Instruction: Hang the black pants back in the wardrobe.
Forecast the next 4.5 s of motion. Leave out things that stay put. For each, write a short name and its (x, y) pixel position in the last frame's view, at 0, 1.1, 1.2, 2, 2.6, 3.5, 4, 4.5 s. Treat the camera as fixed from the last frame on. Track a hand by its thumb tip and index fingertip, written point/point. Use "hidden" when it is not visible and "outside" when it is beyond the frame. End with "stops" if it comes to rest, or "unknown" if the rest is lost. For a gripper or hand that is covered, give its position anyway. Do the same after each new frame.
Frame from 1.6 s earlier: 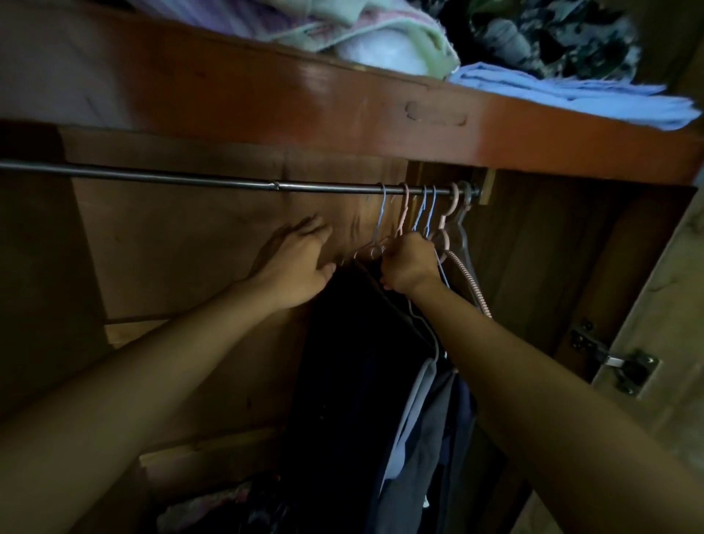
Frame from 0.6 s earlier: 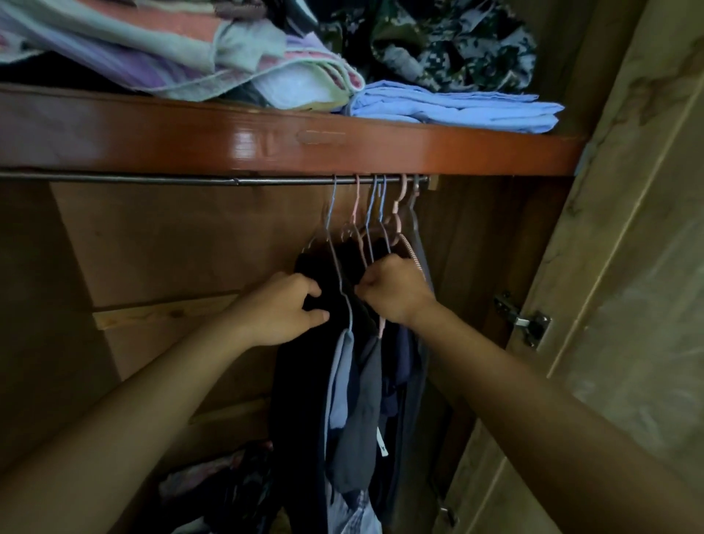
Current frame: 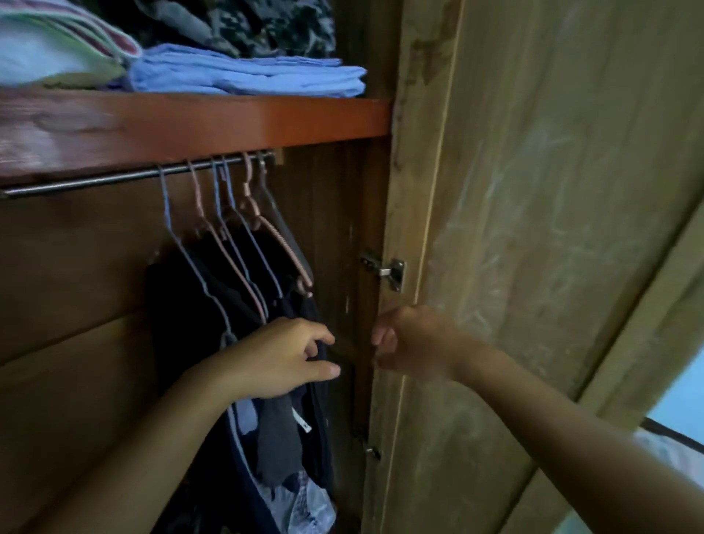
left hand: (345, 366)/(339, 333) outside outside unknown
right hand: (372, 358)/(370, 348) outside outside unknown

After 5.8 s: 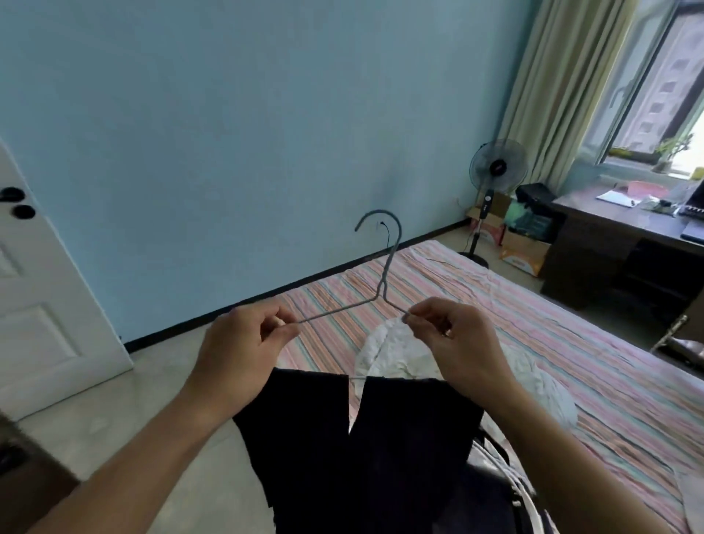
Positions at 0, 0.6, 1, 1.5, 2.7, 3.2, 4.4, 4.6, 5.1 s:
black pants on a blue wire hanger: (354, 451) (189, 448) outside hidden hidden hidden hidden hidden hidden
left hand: (302, 325)/(297, 330) (78, 228)/(71, 225) outside unknown
right hand: (406, 320)/(403, 323) (245, 196)/(244, 203) (67, 182)/(65, 203) unknown

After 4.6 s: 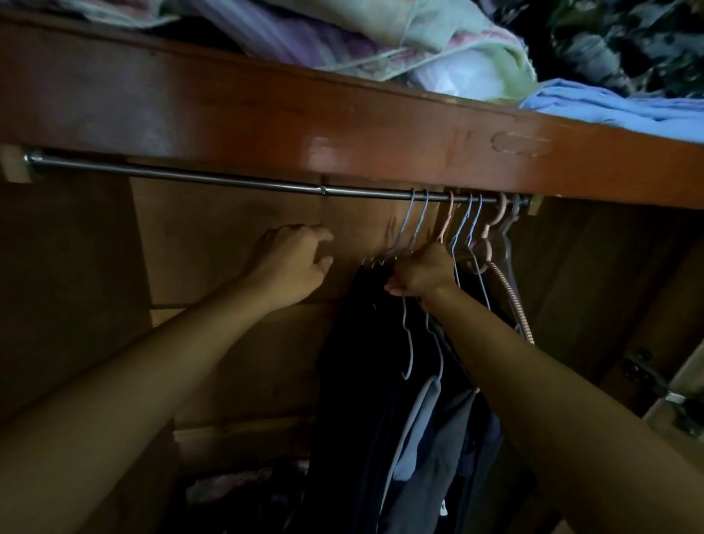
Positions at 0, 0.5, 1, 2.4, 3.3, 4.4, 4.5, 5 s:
black pants on a blue wire hanger: (357, 396) (369, 416) stops
left hand: (333, 252)/(333, 229) (367, 324)/(359, 303) (531, 386)/(512, 339) unknown
right hand: (395, 259)/(392, 268) (451, 318)/(461, 315) (591, 412)/(585, 389) unknown

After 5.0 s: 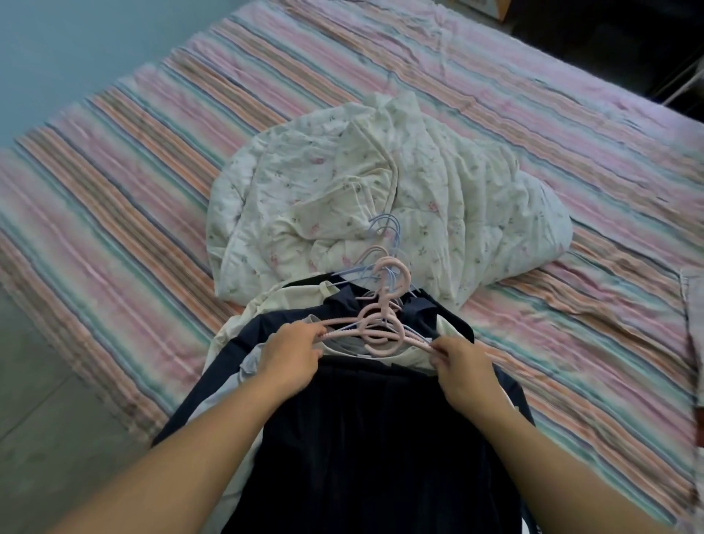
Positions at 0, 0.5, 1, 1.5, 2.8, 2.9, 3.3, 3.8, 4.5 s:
black pants on a pink plastic hanger: (368, 446) (374, 482) hidden hidden hidden hidden hidden hidden hidden
left hand: (321, 346)/(327, 327) (299, 359)/(311, 351) outside unknown
right hand: (434, 357)/(427, 353) (460, 375)/(461, 386) outside unknown

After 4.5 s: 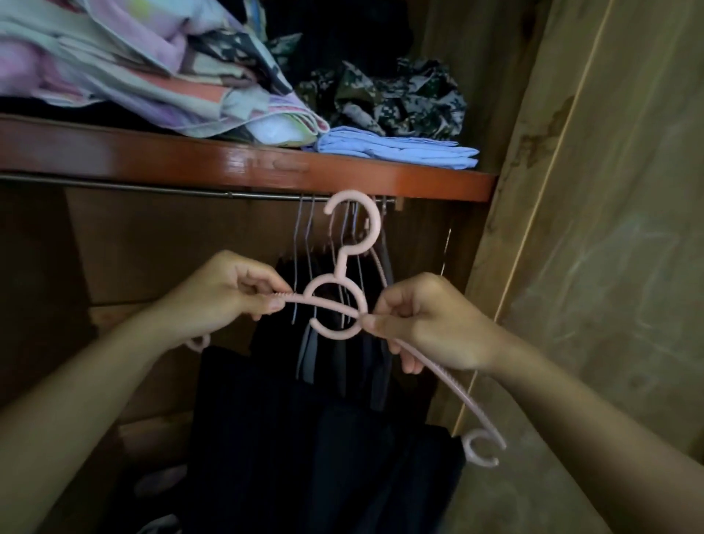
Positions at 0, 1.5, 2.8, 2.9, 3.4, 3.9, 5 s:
black pants on a pink plastic hanger: (319, 457) (225, 330) (247, 328) (247, 328) (247, 328) hidden hidden
left hand: (283, 306)/(294, 300) (229, 231)/(224, 190) (297, 268)/(296, 246) (310, 274)/(310, 253) (403, 338)/(414, 305) (571, 458)/(593, 403) unknown
right hand: (362, 313)/(383, 336) (277, 226)/(270, 243) (329, 284)/(328, 265) (345, 292)/(343, 271) (446, 360)/(448, 332) (659, 520)/(663, 475) unknown

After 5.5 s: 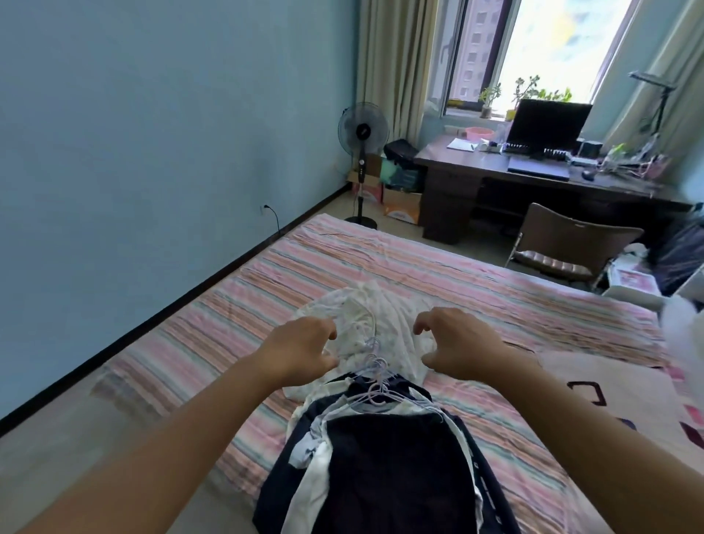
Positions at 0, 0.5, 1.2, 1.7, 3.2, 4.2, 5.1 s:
black pants on a lavender wire hanger: (394, 473) (394, 473) (394, 473) (394, 473) (390, 457) (311, 436) outside
left hand: (342, 355)/(335, 331) (355, 377)/(349, 371) (360, 413)/(352, 405) (353, 420)/(348, 402) (340, 396)/(347, 393) (263, 348)/(265, 342) outside
right hand: (427, 352)/(412, 328) (434, 383)/(424, 368) (424, 417)/(421, 407) (413, 417)/(414, 396) (403, 384)/(404, 389) (322, 326)/(318, 327) (34, 376)/(27, 396)

